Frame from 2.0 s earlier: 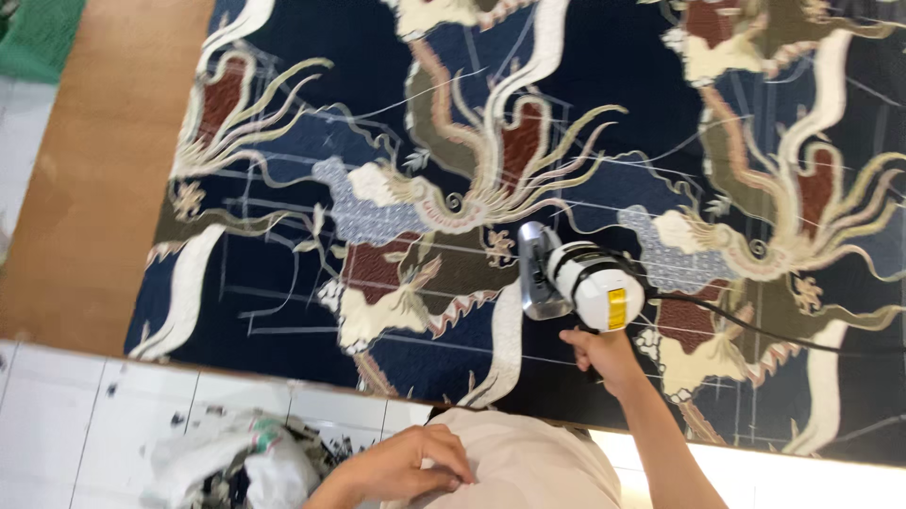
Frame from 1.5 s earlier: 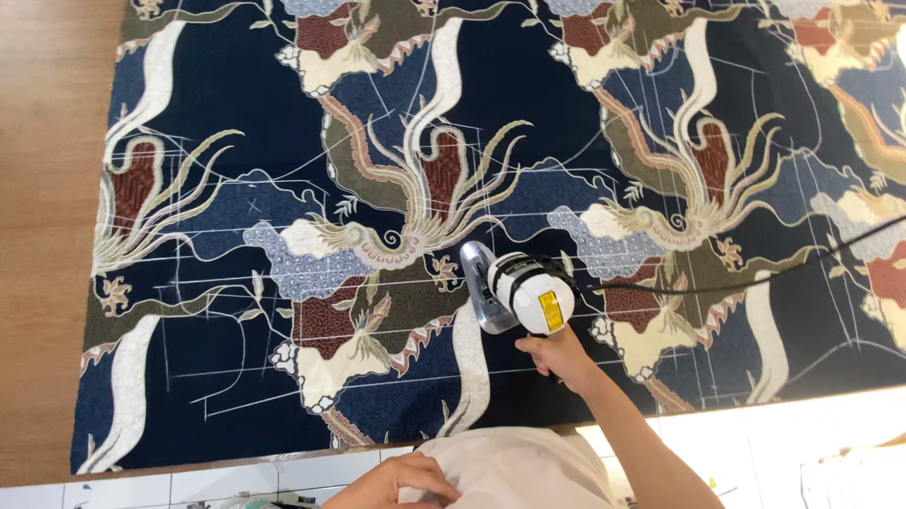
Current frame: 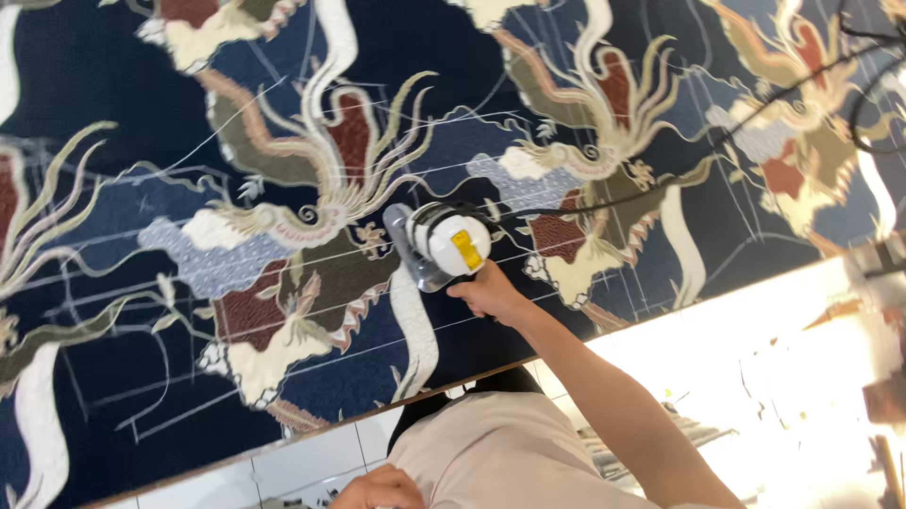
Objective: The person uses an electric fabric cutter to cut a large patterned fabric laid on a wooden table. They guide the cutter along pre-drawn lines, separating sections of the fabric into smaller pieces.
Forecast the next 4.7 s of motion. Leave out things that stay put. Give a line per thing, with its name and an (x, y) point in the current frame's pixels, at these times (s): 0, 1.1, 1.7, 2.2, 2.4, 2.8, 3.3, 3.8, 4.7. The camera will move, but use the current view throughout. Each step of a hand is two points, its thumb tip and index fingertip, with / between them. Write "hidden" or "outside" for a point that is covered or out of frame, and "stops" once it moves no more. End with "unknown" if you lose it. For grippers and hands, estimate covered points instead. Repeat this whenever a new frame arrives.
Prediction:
white electric fabric cutter: (442, 243) (646, 364) (611, 423) (583, 417) (577, 411) (568, 352) (539, 226) (530, 113) (516, 34)
left hand: outside (469, 403)/(462, 407) (507, 326)/(507, 319) (513, 324)/(505, 306) (486, 321)/(475, 281) (483, 333)/(468, 289) (486, 336)/(471, 292) (454, 276)/(441, 243) (383, 139)/(362, 111)
right hand: (451, 289)/(453, 279) (621, 410)/(624, 402) (619, 495)/(609, 477) (586, 483)/(579, 463) (574, 476)/(568, 456) (551, 409)/(547, 402) (520, 284)/(526, 290) (504, 178)/(521, 156) (489, 92)/(497, 98)

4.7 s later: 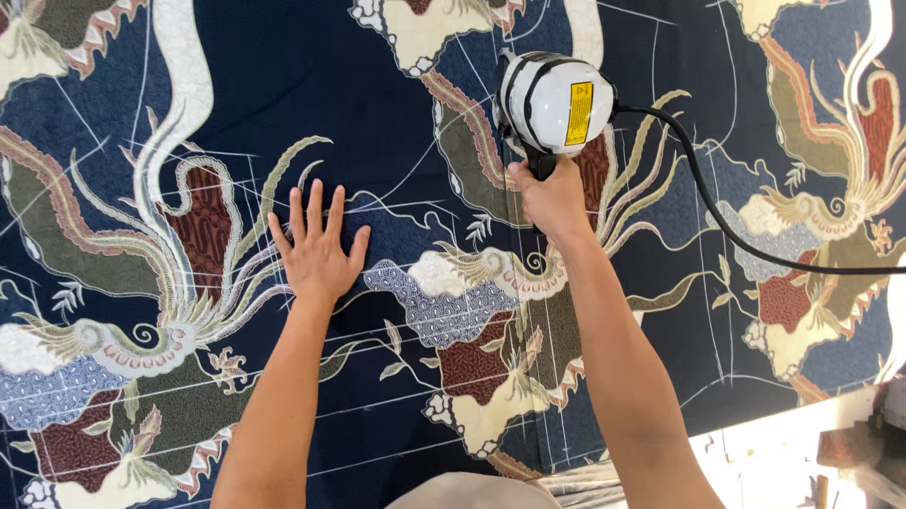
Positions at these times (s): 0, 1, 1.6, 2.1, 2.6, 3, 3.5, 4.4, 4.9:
white electric fabric cutter: (552, 107) hidden hidden outside (557, 120) (601, 115) (615, 189) stops
large navy patterned fabric: (198, 269) (198, 269) (198, 269) (198, 269) (198, 269) (198, 269) (198, 269) (270, 218) (262, 230)
left hand: (366, 228)/(340, 187) (375, 228)/(359, 184) (387, 250)/(375, 205) (369, 230)/(349, 187) (377, 204)/(356, 160) (370, 440)/(364, 419) outside/(211, 495) outside (25, 112)/outside

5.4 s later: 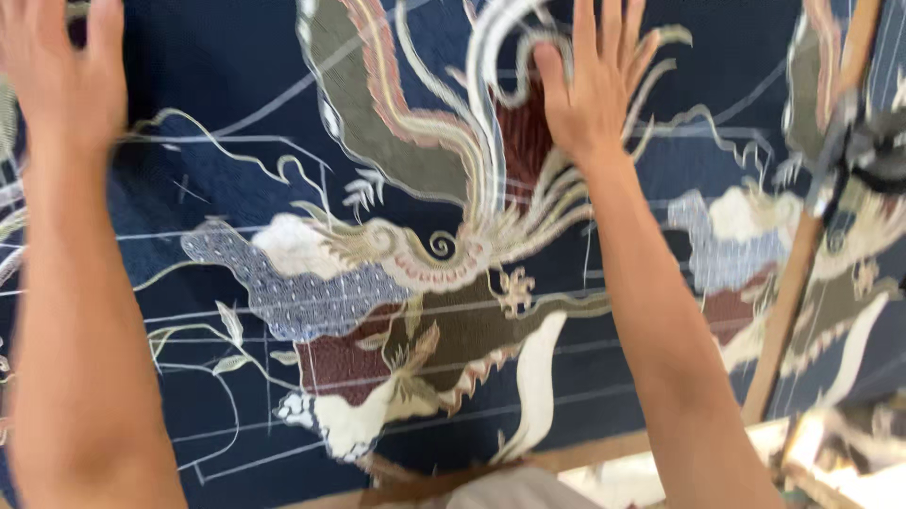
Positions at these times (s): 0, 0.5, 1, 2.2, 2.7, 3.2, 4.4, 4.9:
white electric fabric cutter: (875, 153) (875, 153) (875, 153) outside (885, 383) (883, 386) (850, 361) (849, 363)
large navy patterned fabric: (446, 198) (420, 334) (501, 412) outside stops
left hand: (117, 59)/(77, 17) (139, 475)/(67, 468) outside outside outside outside outside outside
right hand: (544, 54)/outside (581, 331)/(623, 296) (625, 378)/(661, 350) (904, 342)/outside (849, 450)/(857, 428) (861, 465)/(865, 435) (840, 429)/(852, 416) (846, 425)/(857, 419)

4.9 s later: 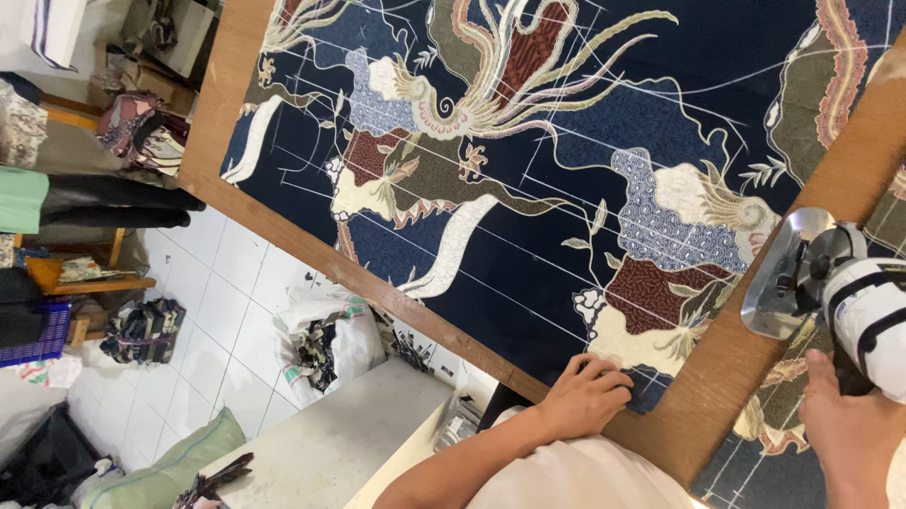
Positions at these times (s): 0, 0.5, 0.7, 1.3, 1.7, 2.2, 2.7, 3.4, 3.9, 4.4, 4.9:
white electric fabric cutter: (847, 294) (859, 307) (841, 316) (815, 302) (819, 301) (833, 297) (785, 268) (653, 210) (561, 174) (495, 149) (519, 156)
large navy patterned fabric: (488, 127) (489, 133) (448, 141) (427, 169) stops
left hand: (621, 407)/(623, 400) (613, 397)/(622, 380) (581, 372)/(587, 358) (573, 383)/(567, 364) (568, 348)/(572, 309) (580, 349)/(586, 308) (587, 352)/(594, 310) (592, 350)/(599, 308) (598, 350)/(604, 308) (590, 343)/(595, 315) (334, 239)/(323, 228)
right hand: (824, 363)/(844, 364) (802, 362)/(835, 356) (770, 357)/(812, 343) (811, 354)/(807, 333) (853, 343)/(841, 321) (860, 335)/(845, 312) (825, 312)/(810, 286) (681, 250)/(662, 224) (588, 218)/(569, 186) (507, 195)/(502, 172) (542, 195)/(525, 183)

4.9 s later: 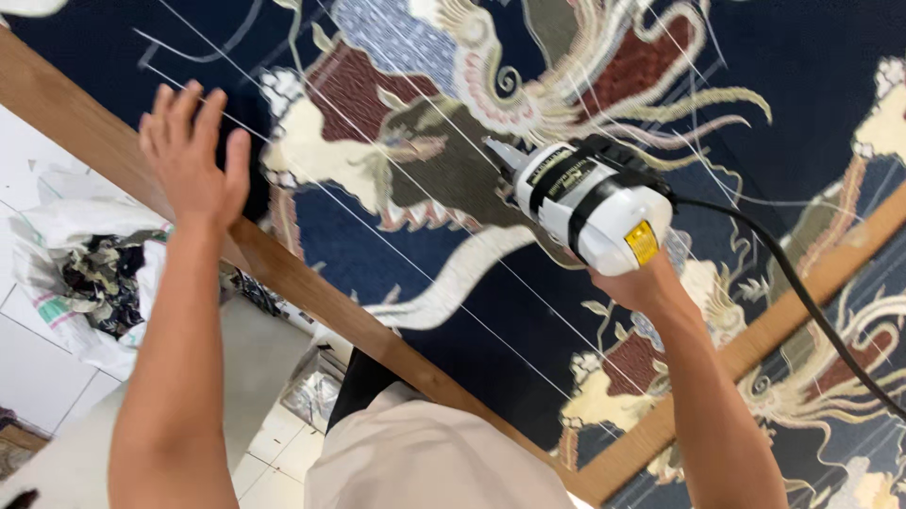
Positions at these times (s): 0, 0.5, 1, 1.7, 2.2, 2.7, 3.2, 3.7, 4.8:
white electric fabric cutter: (587, 205) (564, 173) (545, 151) (485, 84) outside outside outside (328, 56) (445, 425)
long navy patterned fabric strip: hidden hidden hidden hidden hidden hidden hidden (497, 273) (549, 272)
left hand: (246, 138)/(226, 106) (232, 127)/(204, 85) (259, 150)/(232, 111) (263, 153)/(234, 108) (267, 161)/(241, 117) (264, 162)/(236, 115) (271, 202)/(261, 166) (210, 162)/(179, 118) (319, 81)/(315, 80)
right hand: (586, 258)/(576, 235) (560, 237)/(552, 208) (525, 210)/(529, 183) (462, 156)/(467, 135) (385, 76)/(393, 44) outside (252, 0)/outside (311, 131)/(326, 106) (400, 416)/(395, 427)

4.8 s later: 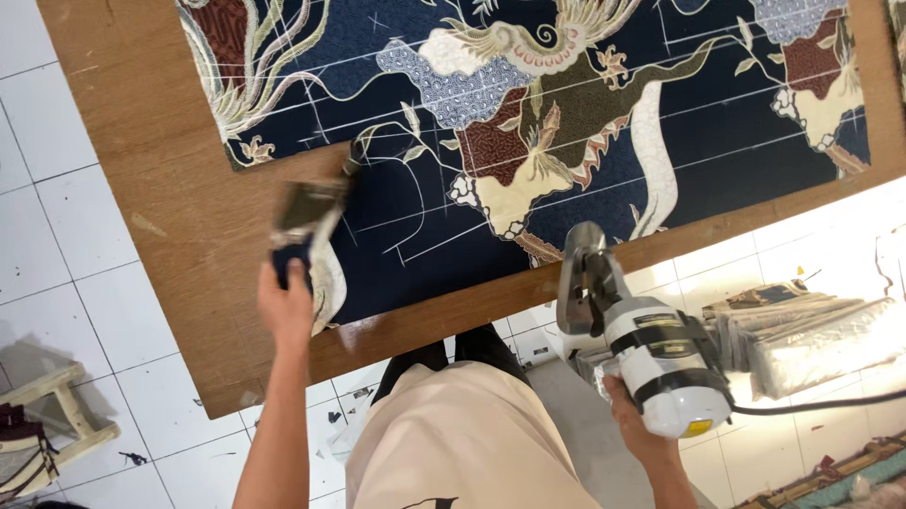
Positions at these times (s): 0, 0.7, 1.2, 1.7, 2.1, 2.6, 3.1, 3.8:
white electric fabric cutter: (648, 351) (581, 375) (558, 362) (546, 341) (538, 304) (524, 264) (509, 186) (503, 176)
long navy patterned fabric strip: (566, 177) (525, 167) (524, 167) (508, 168) stops
small navy patterned fabric piece: hidden hidden hidden hidden hidden hidden (339, 234) (285, 240)
left hand: (296, 263)/(295, 263) (299, 316)/(300, 313) (291, 344)/(295, 355) (402, 260)/(387, 224) (405, 261)/(387, 224) (405, 265)/(389, 227) (408, 265)/(394, 227) (329, 311)/(339, 267)
right hand: (605, 380)/(612, 389) (574, 406)/(579, 402) (537, 401)/(539, 392) (515, 379)/(514, 369) (509, 347)/(504, 330) (489, 302)/(500, 294) (472, 232)/(483, 233) (482, 232)/(491, 237)

